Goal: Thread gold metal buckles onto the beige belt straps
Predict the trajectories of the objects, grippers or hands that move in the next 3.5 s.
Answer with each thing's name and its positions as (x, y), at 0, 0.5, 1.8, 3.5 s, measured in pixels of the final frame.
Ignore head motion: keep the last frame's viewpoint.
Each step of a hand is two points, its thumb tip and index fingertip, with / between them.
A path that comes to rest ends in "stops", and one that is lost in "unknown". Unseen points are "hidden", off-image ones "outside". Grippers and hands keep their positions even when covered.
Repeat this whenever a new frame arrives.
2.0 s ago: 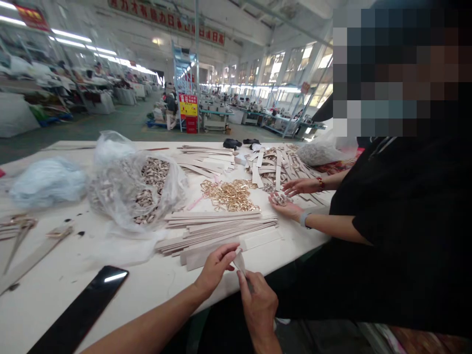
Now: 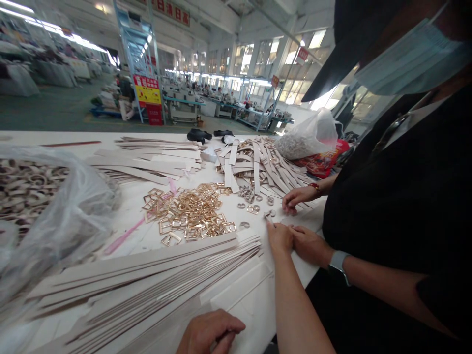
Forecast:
beige belt strap: (270, 226) (287, 316) outside outside
beige keeper loop: (267, 216) (268, 236) hidden outside
left hand: (232, 334)/(245, 335) (233, 316)/(243, 301) outside (167, 236)/(160, 237)
right hand: (270, 224)/(273, 227) (273, 253)/(273, 252) outside outside/(189, 352)

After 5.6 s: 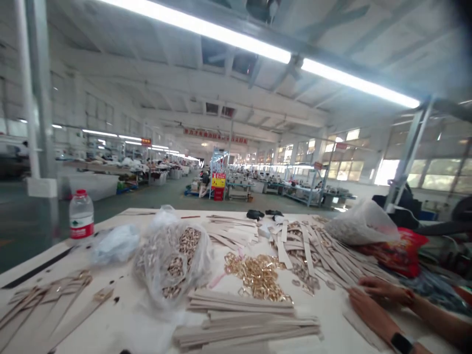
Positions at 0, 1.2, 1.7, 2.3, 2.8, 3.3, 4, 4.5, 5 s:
beige keeper loop: hidden hidden hidden hidden hidden hidden (188, 304) (203, 317) (216, 322)

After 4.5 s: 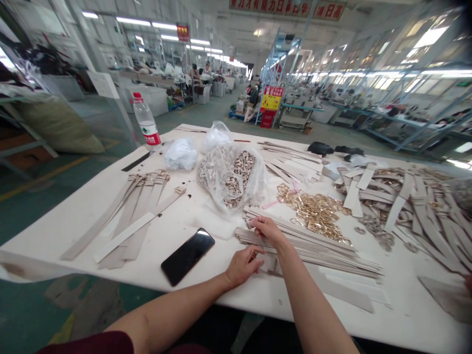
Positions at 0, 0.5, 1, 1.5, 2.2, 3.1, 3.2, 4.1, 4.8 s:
beige belt strap: (323, 282) (323, 285) (315, 279) (319, 284) (314, 279) (316, 281) (318, 282) outside outside
gold metal buckle: (254, 256) (254, 255) (254, 255) (250, 250) (255, 258) (257, 256) (257, 257) (243, 321) (238, 347)
beige keeper loop: (252, 224) (262, 229) (251, 223) (276, 248) (265, 266) (265, 266) (266, 268) hidden hidden
left hand: (262, 261)/(264, 254) (263, 260)/(264, 253) (263, 261)/(264, 254) (260, 253)/(259, 248) (263, 262)/(263, 258) (263, 258)/(267, 255) (266, 265)/(269, 259) (258, 345)/(252, 326) outside
right hand: (250, 224)/(252, 227) (260, 230)/(261, 231) (252, 225)/(252, 226) (275, 242)/(274, 245) (271, 258)/(269, 263) (267, 263)/(266, 271) (268, 265)/(267, 272) outside/(257, 337) outside

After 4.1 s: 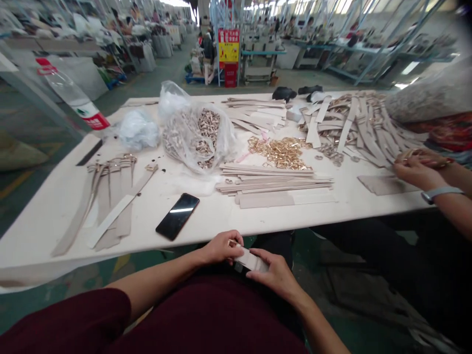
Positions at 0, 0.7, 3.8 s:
beige belt strap: (257, 265) (309, 337) hidden
gold metal buckle: (235, 245) (238, 265) hidden
left hand: (247, 253)/(243, 246) (244, 275)/(243, 270) unknown
right hand: (250, 275)/(249, 252) (244, 275)/(247, 273) (323, 192)/(315, 194)

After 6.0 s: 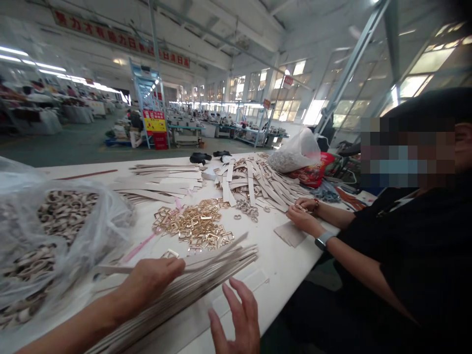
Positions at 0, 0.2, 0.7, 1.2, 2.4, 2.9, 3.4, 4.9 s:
beige belt strap: (178, 264) (193, 322) outside outside outside outside outside outside
beige keeper loop: hidden hidden hidden hidden hidden (51, 304) (90, 350) outside
left hand: (180, 274)/(177, 280) (174, 326)/(173, 334) outside outside (47, 299)/(63, 294) (46, 302)/(56, 297) (89, 341)/(112, 325) outside
right hand: (214, 307)/(219, 286) (205, 333)/(208, 329) outside outside outside/(183, 352) outside/(179, 349) outside outside/(179, 338)

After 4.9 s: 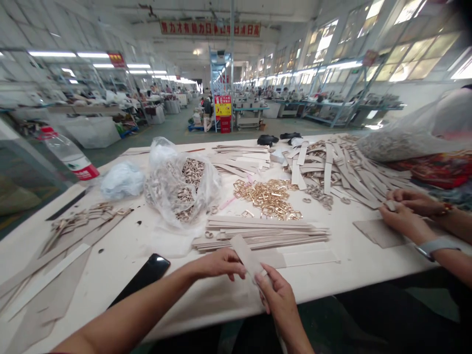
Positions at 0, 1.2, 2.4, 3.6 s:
beige belt strap: (261, 285) (276, 275) (273, 318) (280, 338)
gold metal buckle: hidden (247, 219) (244, 257) (268, 295)
beige keeper loop: (263, 275) (276, 279) (275, 335) hidden
left hand: (247, 262)/(250, 264) (239, 215)/(243, 214) (237, 253)/(241, 249) (267, 280)/(269, 278)
right hand: (257, 271)/(255, 262) (278, 274)/(274, 268) (278, 319)/(266, 307) (276, 302)/(274, 300)

